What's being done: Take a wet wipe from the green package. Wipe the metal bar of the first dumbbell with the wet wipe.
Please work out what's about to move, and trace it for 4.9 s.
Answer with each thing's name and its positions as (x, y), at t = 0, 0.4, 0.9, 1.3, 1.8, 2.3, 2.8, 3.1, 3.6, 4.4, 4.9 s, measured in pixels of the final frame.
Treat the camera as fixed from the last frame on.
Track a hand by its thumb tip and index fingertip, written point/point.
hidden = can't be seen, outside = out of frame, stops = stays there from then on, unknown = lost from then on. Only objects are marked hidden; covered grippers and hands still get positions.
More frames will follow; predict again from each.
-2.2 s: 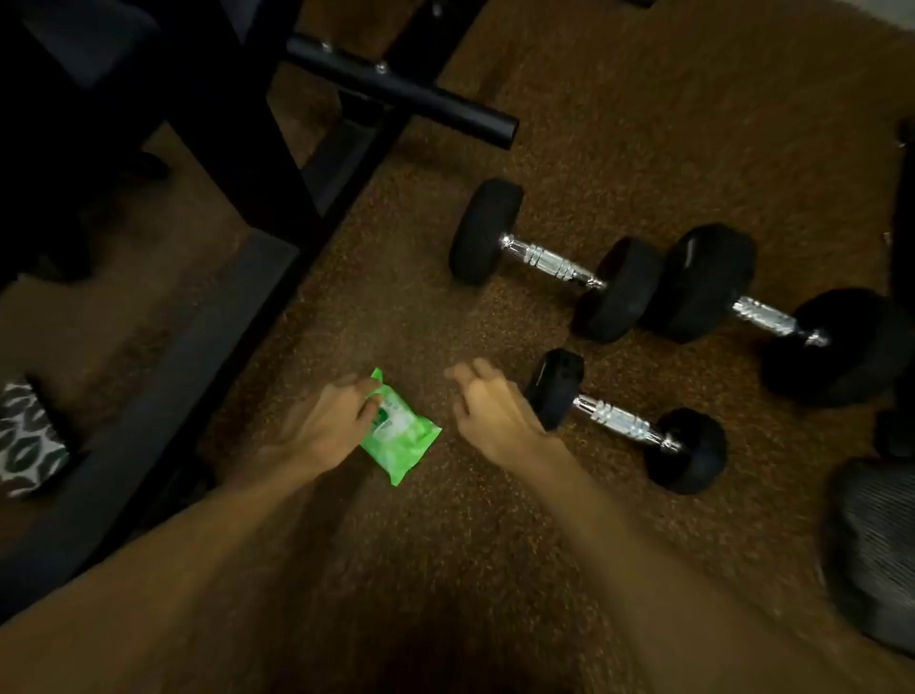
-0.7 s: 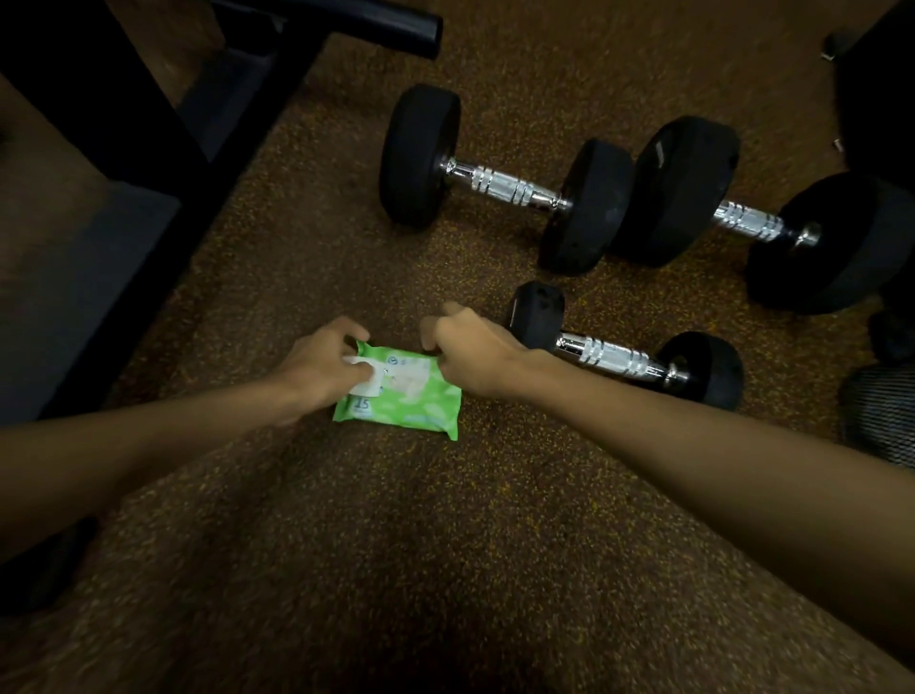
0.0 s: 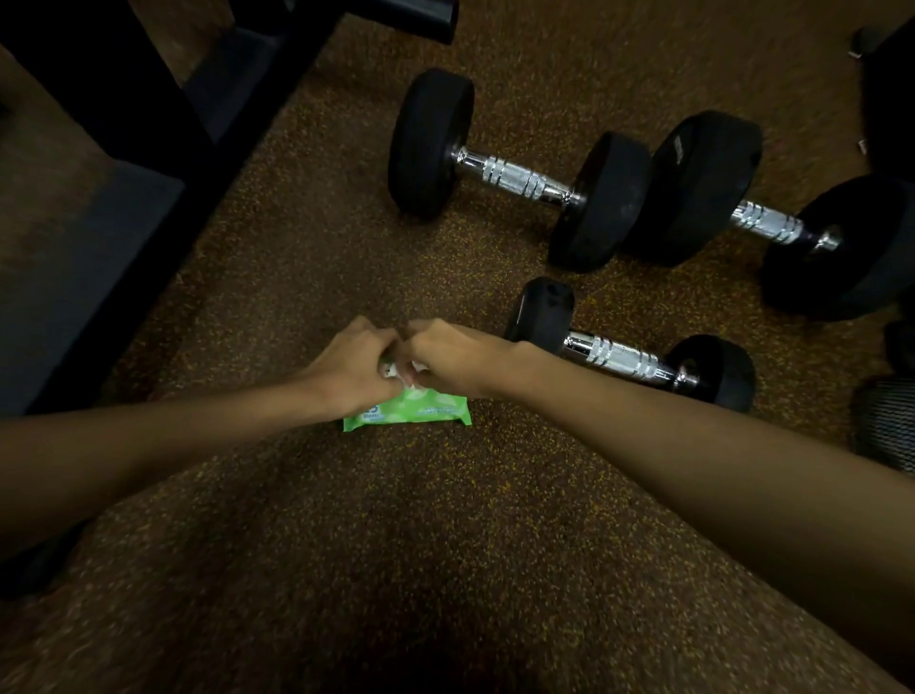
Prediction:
white wet wipe: (412, 384) (413, 374) (422, 329) (450, 249) (489, 237) (572, 202) (686, 236) (667, 259) (609, 342) (601, 342) (591, 337)
left hand: (397, 380)/(398, 365) (407, 395)/(411, 350) (432, 354)/(419, 342) (434, 263)/(447, 272) (474, 219)/(486, 229) (559, 206)/(558, 201) (646, 267)/(649, 251) (659, 273)/(649, 229) (554, 387)/(566, 264) (553, 390)/(569, 272) (551, 389)/(564, 271)
right hand: (414, 369)/(410, 376) (430, 345)/(417, 350) (439, 299)/(422, 298) (490, 190)/(472, 217) (479, 247)/(475, 226) (573, 190)/(550, 185) (736, 197)/(689, 220) (648, 272)/(659, 248) (590, 321)/(585, 329) (568, 323)/(564, 333) (578, 320)/(566, 328)

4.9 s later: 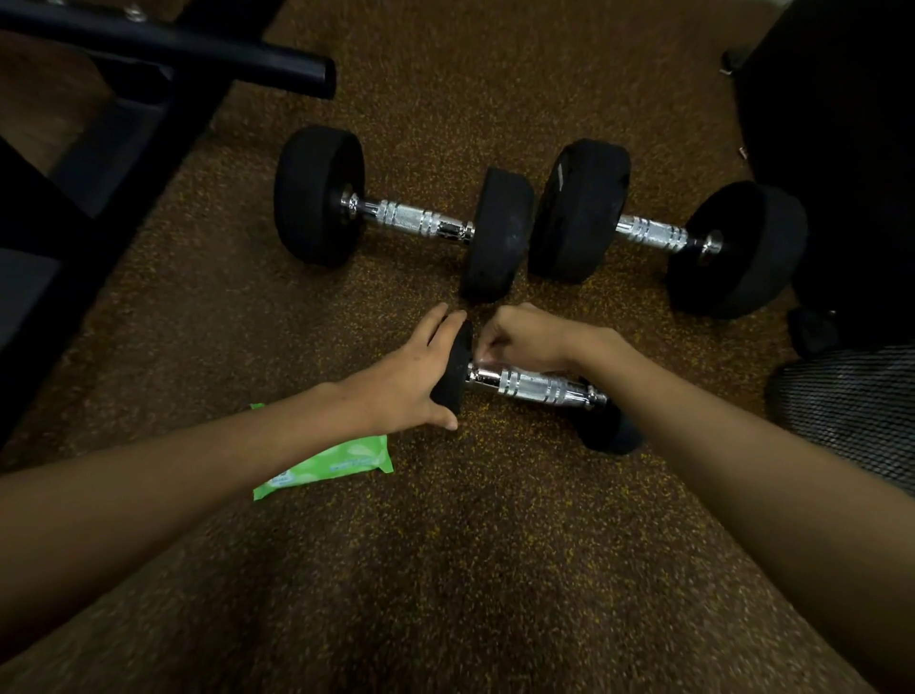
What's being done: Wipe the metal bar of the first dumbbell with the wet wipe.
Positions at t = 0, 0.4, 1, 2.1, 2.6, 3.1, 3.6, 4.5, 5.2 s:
white wet wipe: (500, 366) (520, 362) (499, 361) (497, 361) (518, 365) (507, 368) (512, 392) (498, 384) (478, 371)
right hand: (484, 351)/(476, 360) (514, 349)/(498, 357) (497, 355)/(482, 355) (496, 346)/(481, 355) (516, 347)/(495, 355) (507, 362)/(484, 359) (507, 386)/(479, 368) (505, 392)/(479, 356) (473, 350)/(485, 373)

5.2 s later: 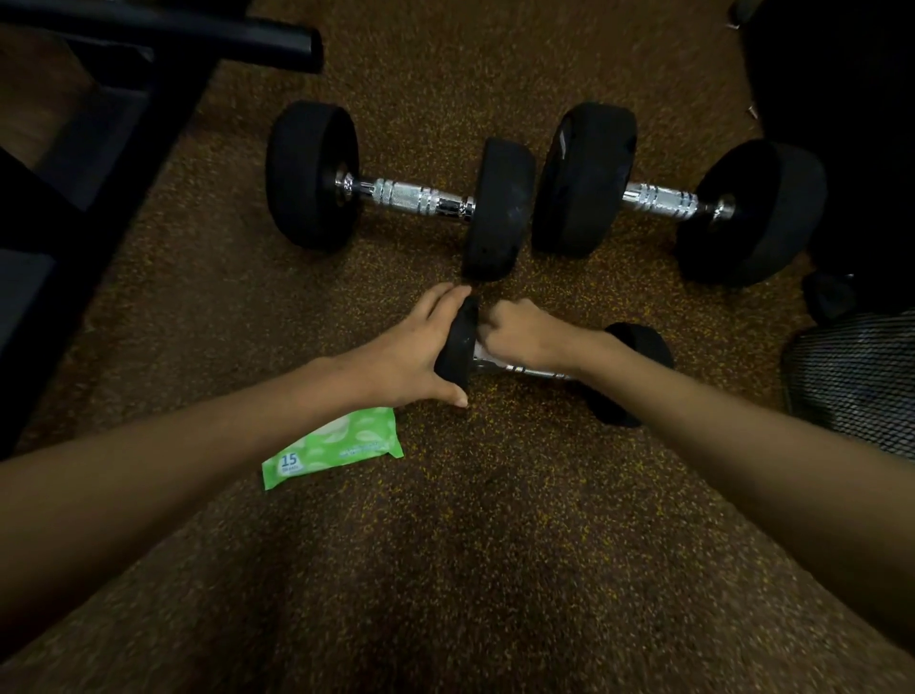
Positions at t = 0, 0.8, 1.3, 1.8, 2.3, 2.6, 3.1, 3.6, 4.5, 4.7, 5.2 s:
white wet wipe: (485, 351) (485, 369) (517, 367) (488, 367) (483, 352) (492, 363) (482, 349) (480, 345) (482, 349) (483, 349) (501, 418)
right hand: (478, 330)/(491, 353) (504, 374)/(482, 337) (524, 360)/(515, 364) (483, 322)/(485, 338) (490, 357)/(484, 350) (511, 384)/(495, 364) (500, 377)/(488, 351) (484, 342)/(489, 335) (483, 351)/(483, 348) (507, 376)/(489, 354) (522, 425)/(504, 411)

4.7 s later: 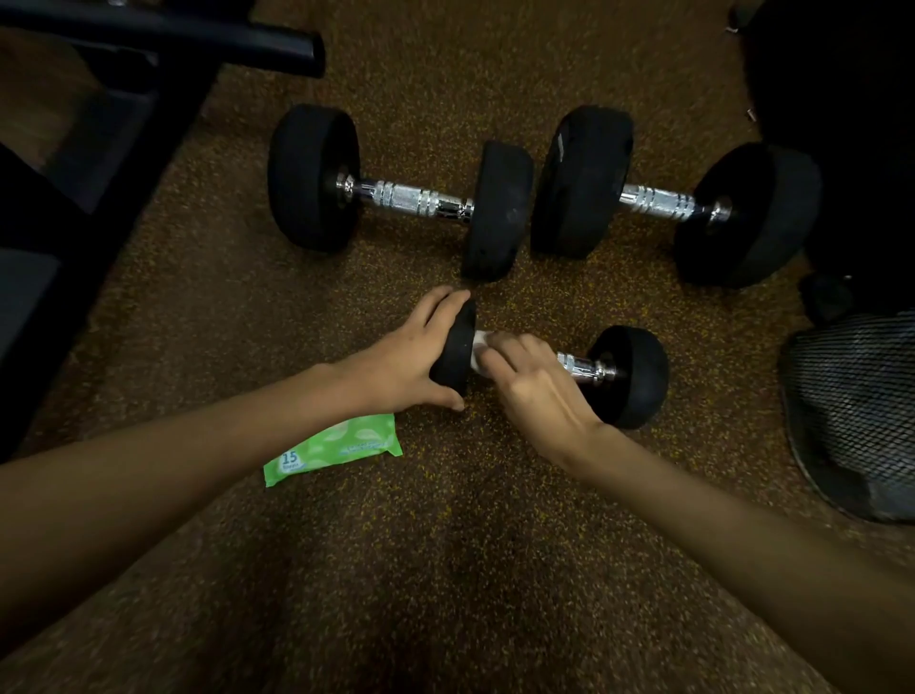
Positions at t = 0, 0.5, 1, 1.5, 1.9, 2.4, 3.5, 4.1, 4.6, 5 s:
white wet wipe: (482, 349) (499, 417) (582, 303) (554, 320) (573, 341) (578, 344) (586, 352) (587, 359) (583, 360) (574, 353)
left hand: (468, 406)/(466, 287) (466, 405)/(465, 283) (566, 284)/(544, 314) (566, 310)/(552, 318) (571, 337)/(578, 344) (588, 344)/(586, 353) (595, 352)/(604, 354) (590, 356)/(596, 361) (568, 355)/(592, 351) (554, 353)/(581, 338)
right hand: (505, 375)/(487, 354) (519, 424)/(502, 410) (570, 302)/(584, 287) (648, 316)/(648, 297) (638, 322)/(630, 312) (635, 327)/(621, 319) stops

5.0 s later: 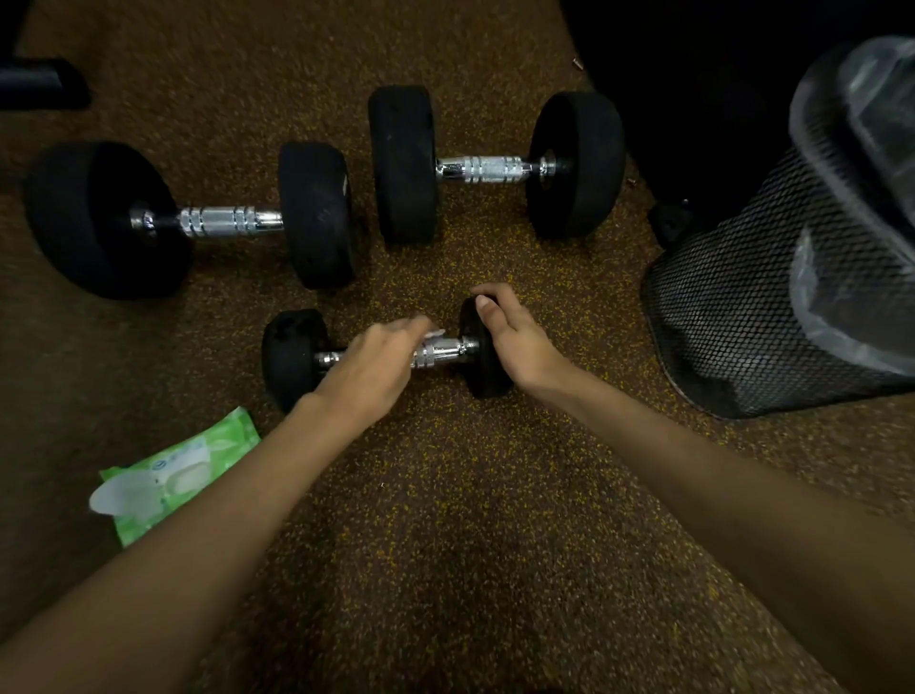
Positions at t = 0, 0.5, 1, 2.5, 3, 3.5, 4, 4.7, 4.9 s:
white wet wipe: (430, 339) (443, 344) (450, 344) (451, 372) (453, 372) (448, 349) (460, 358) (456, 354) (457, 328)
left hand: (409, 344)/(435, 322) (417, 353)/(449, 327) (436, 336)/(453, 331) (436, 366)/(448, 344) (440, 369)/(448, 352) (435, 355)/(447, 330) (435, 387)/(451, 332) (426, 376)/(448, 337) (456, 322)/(444, 335)

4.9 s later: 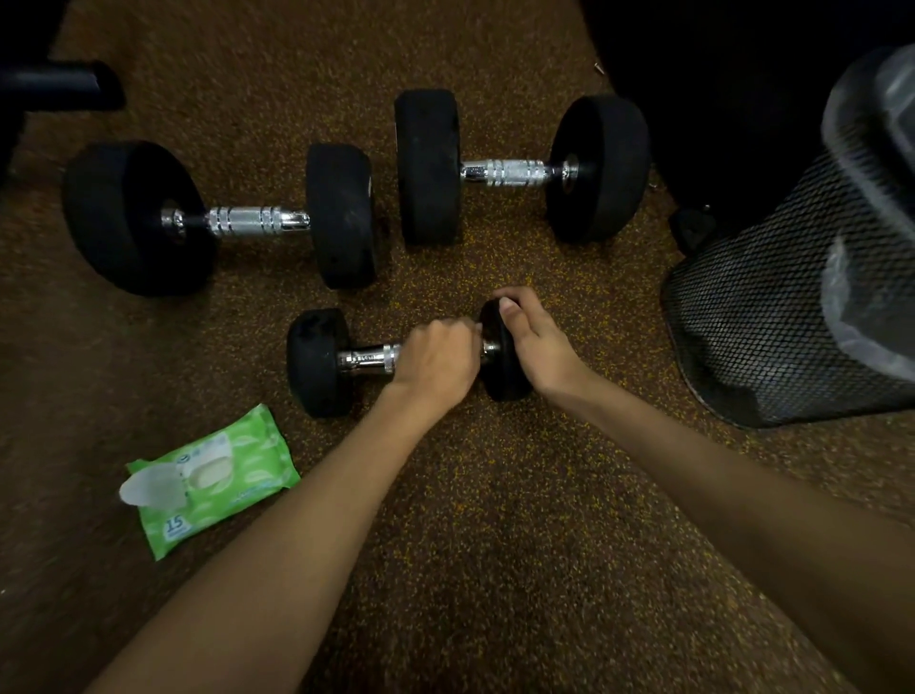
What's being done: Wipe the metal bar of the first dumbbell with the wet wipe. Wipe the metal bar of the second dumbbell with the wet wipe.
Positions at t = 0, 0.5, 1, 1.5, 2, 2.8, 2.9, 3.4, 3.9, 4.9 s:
white wet wipe: (478, 331) (478, 334) (478, 337) (470, 342) (482, 349) (360, 250) (312, 201) (168, 115) (276, 170) (288, 201)
left hand: (478, 324)/(464, 337) (448, 393)/(476, 347) (486, 340)/(470, 343) (485, 352)/(473, 347) (463, 367)/(478, 325) (364, 253)/(362, 233) (319, 181)/(317, 178) (163, 86)/(153, 76) (273, 177)/(286, 183) (294, 197)/(292, 216)
right hand: (503, 298)/(488, 296) (505, 302)/(491, 295) (506, 298)/(490, 294) (507, 297)/(491, 291) (503, 300)/(490, 295) (488, 246)/(483, 234) (475, 195)/(464, 194) (337, 104)/(328, 106) (297, 141)/(326, 144) (298, 152)/(325, 148)

